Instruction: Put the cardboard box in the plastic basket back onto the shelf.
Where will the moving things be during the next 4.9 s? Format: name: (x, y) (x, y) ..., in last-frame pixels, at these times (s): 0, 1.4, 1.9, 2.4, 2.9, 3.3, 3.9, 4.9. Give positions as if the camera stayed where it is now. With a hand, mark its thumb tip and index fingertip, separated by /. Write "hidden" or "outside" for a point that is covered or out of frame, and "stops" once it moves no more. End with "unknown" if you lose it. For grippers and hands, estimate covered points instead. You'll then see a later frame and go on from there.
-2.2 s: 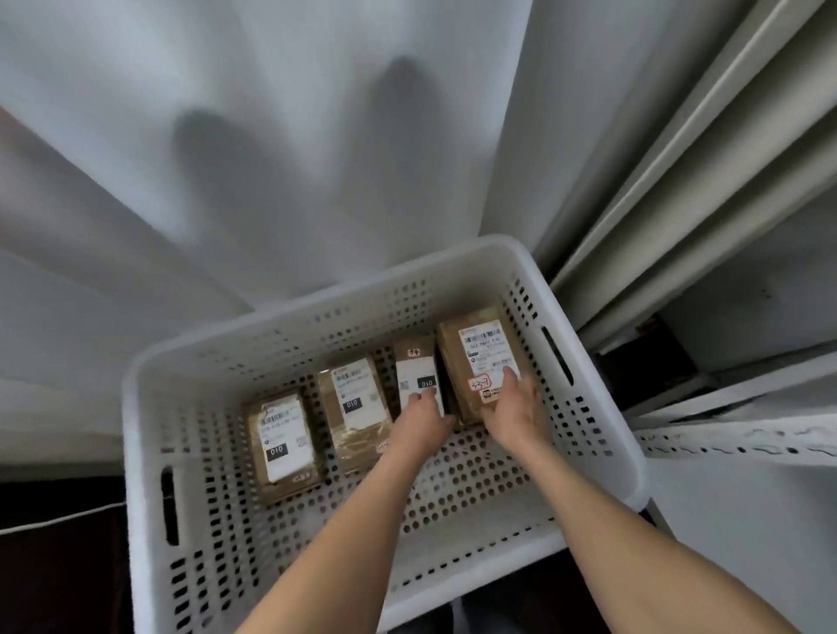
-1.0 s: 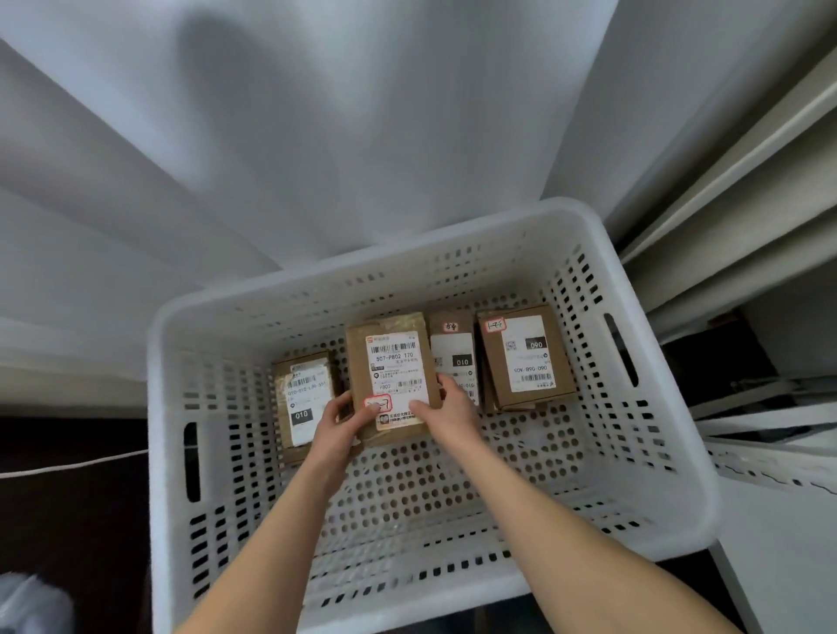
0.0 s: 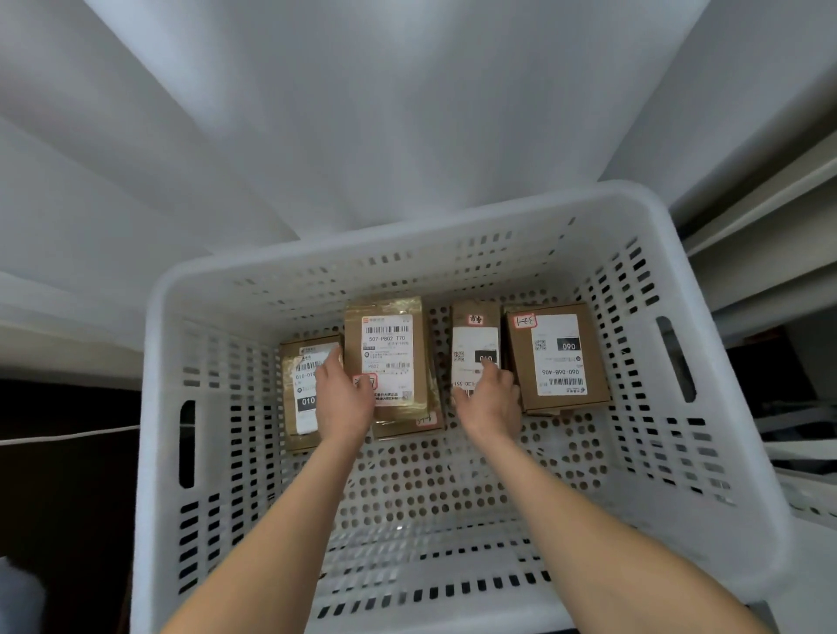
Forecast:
wide taped cardboard box with red-edged sticker: (387, 359) (380, 366) (360, 368) (298, 344) (433, 585) hidden hidden outside
narrow cardboard box marked 44: (476, 350) (450, 360) (466, 356) (487, 376) outside hidden hidden outside
left hand: (361, 373)/(332, 345) (360, 379)/(347, 378) (329, 390)/(334, 396) (249, 384)/(280, 374) (309, 583)/(357, 473) unknown
right hand: (456, 384)/(487, 356) (477, 364)/(477, 373) (490, 370)/(492, 355) (521, 440)/(494, 418) outside unknown

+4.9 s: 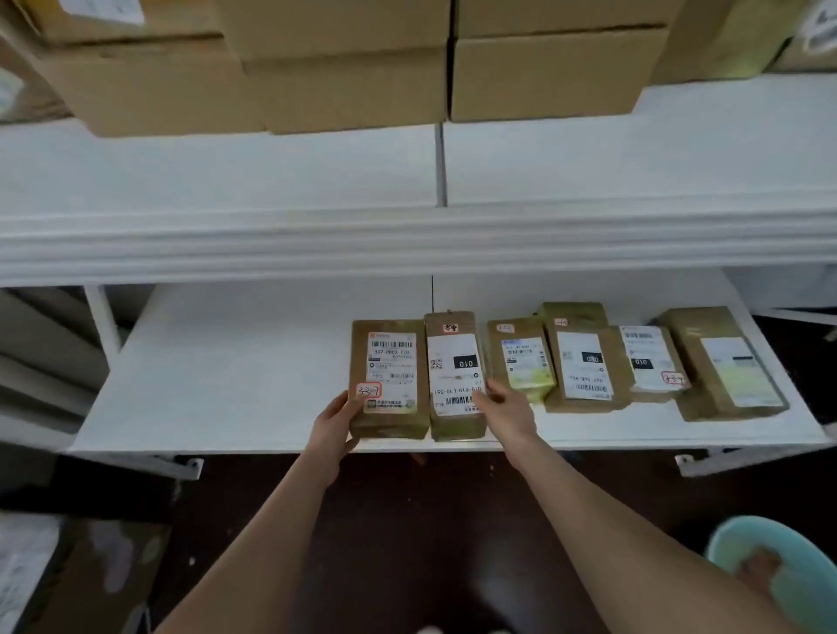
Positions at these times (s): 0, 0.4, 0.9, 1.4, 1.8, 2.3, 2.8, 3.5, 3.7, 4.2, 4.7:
wide taped cardboard box with red-edged sticker: (390, 376) (408, 369) (412, 364) stops
narrow cardboard box marked 44: (455, 374) (465, 366) (467, 357) stops
left hand: (364, 397)/(358, 392) (380, 384)/(378, 376) (385, 385)/(377, 366) (386, 424)/(363, 392) (242, 507)/(205, 447) outside outside outside outside outside outside
right hand: (473, 392)/(479, 378) (476, 386)/(488, 378) (482, 399)/(464, 356) (456, 423)/(449, 367) (316, 460)/(293, 395) outside outside outside outside outside outside

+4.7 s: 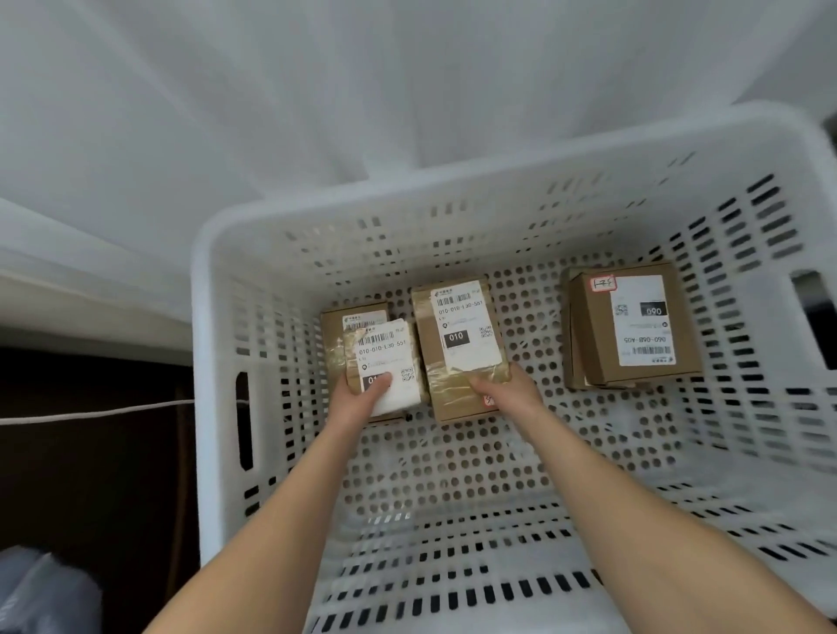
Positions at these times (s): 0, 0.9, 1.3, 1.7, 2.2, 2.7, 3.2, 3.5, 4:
small cardboard box covered by a white label: (386, 366) (478, 413) outside hidden hidden hidden outside outside outside
long taped cardboard box with 010 label: (460, 349) (734, 364) outside hidden hidden hidden outside outside outside
left hand: (391, 378)/(369, 369) (415, 455)/(370, 351) outside/(494, 452) outside unknown
right hand: (466, 381)/(488, 369) (735, 481)/(722, 408) outside unknown

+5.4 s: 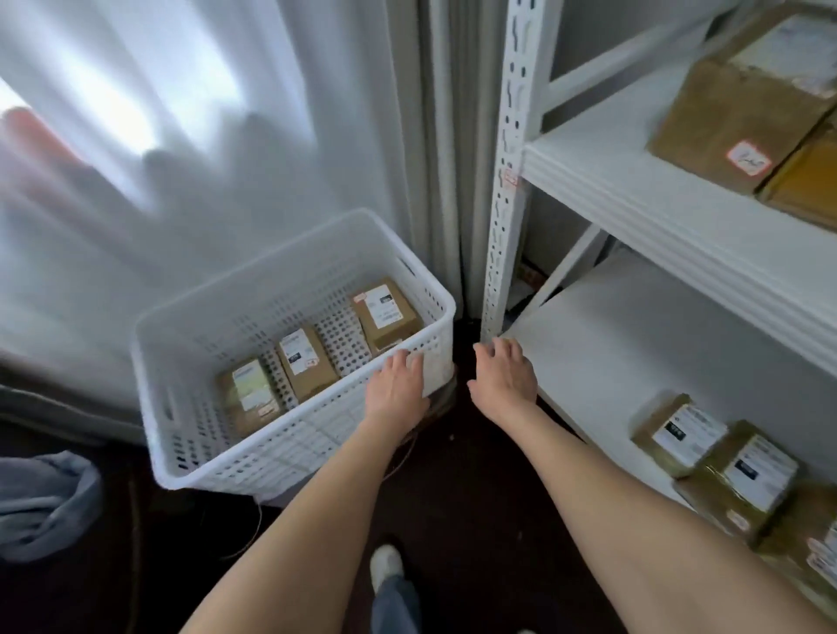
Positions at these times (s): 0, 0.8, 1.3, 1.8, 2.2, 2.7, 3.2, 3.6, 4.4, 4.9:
flat cardboard box with yellow-stained label: (251, 395) (251, 395) (251, 395) (261, 382) (259, 379) (236, 337) (235, 302) (305, 286) (537, 412) (606, 389)
flat cardboard box with 010 label and red sticker: (306, 362) (306, 362) (306, 362) (305, 360) (304, 359) (286, 315) (295, 294) (384, 308) (635, 483) (679, 453)
left hand: (426, 393)/(417, 353) (248, 383)/(235, 362) (260, 392)/(236, 394) (264, 396)/(244, 404) (252, 395)/(240, 404) (221, 363)/(216, 370) (205, 333)/(210, 331) (269, 320)/(280, 312) (485, 430)/(488, 418) (561, 395)/(555, 387)
right hand: (473, 375)/(478, 344) (278, 359)/(279, 335) (298, 375)/(299, 352) (308, 376)/(333, 362) (313, 369)/(331, 363) (298, 330)/(320, 326) (305, 326)/(324, 320) (394, 351)/(411, 341) (638, 546)/(652, 534) (671, 494)/(683, 499)

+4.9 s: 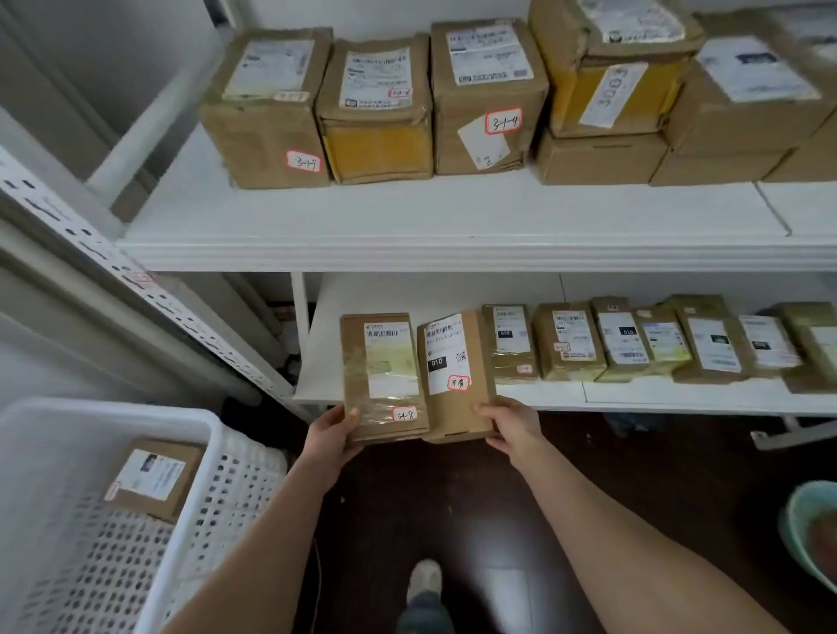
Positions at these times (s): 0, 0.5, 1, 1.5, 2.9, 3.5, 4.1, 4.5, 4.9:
flat cardboard box with yellow-stained label: (383, 376) (446, 340) (444, 342) (402, 343) (414, 347) stops
flat cardboard box with 010 label and red sticker: (458, 375) (518, 339) (511, 337) stops
squarish cardboard box marked 1-4-5: (154, 477) (154, 477) (154, 477) (154, 477) (154, 477) (154, 477) (154, 477) (148, 478) (98, 557)
left hand: (358, 411)/(354, 406) (432, 361)/(420, 360) (429, 359)/(425, 358) (384, 360)/(378, 358) (384, 396)/(372, 358) (184, 461)/(168, 439) (113, 535)/(90, 540) (138, 504)/(135, 520) (111, 586)/(86, 601)
right hand: (474, 408)/(483, 401) (530, 357)/(540, 360) (518, 363)/(519, 339) (481, 369)/(484, 340) (438, 377)/(418, 343) (233, 412)/(206, 389) (148, 510)/(140, 480) (164, 485)/(163, 448) (128, 550)/(112, 520)

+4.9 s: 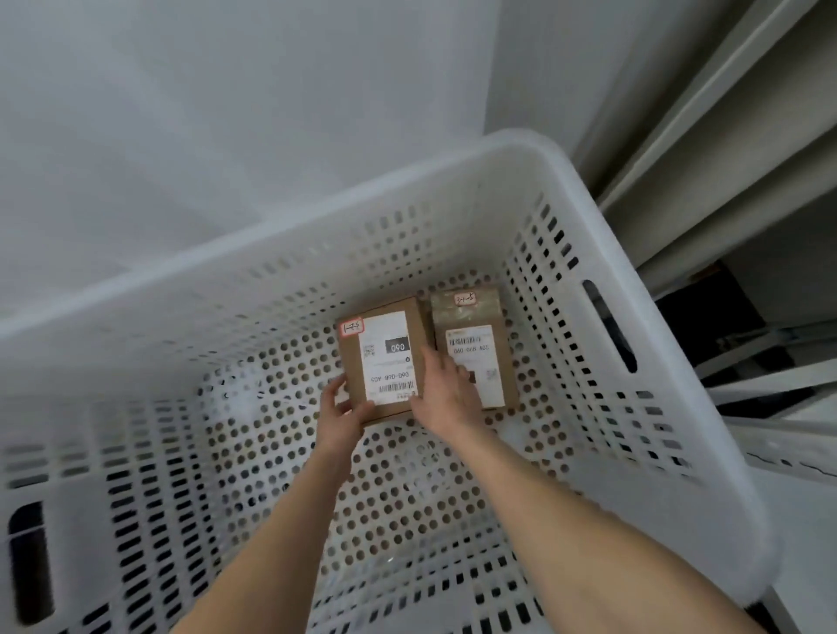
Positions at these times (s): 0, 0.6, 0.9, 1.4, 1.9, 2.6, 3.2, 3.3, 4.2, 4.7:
squarish cardboard box marked 1-4-5: (387, 358) (377, 364) (375, 366) (368, 384) (373, 389) (287, 365) (448, 589) outside outside outside
tape-topped cardboard box with 060 label: (473, 348) (457, 355) (457, 355) (456, 356) (450, 353) (435, 354) outside hidden outside outside
left hand: (374, 403)/(346, 378) (364, 389)/(331, 377) (396, 374)/(331, 351) (356, 383)/(326, 383) (355, 417)/(329, 411) (233, 439)/(230, 414) outside/(271, 542) outside/(340, 615) outside outside
right hand: (412, 393)/(425, 339) (460, 374)/(497, 358) (454, 372)/(482, 339) (465, 373)/(499, 353) (469, 392)/(493, 375) (469, 439)/(497, 398) outside outside outside outside

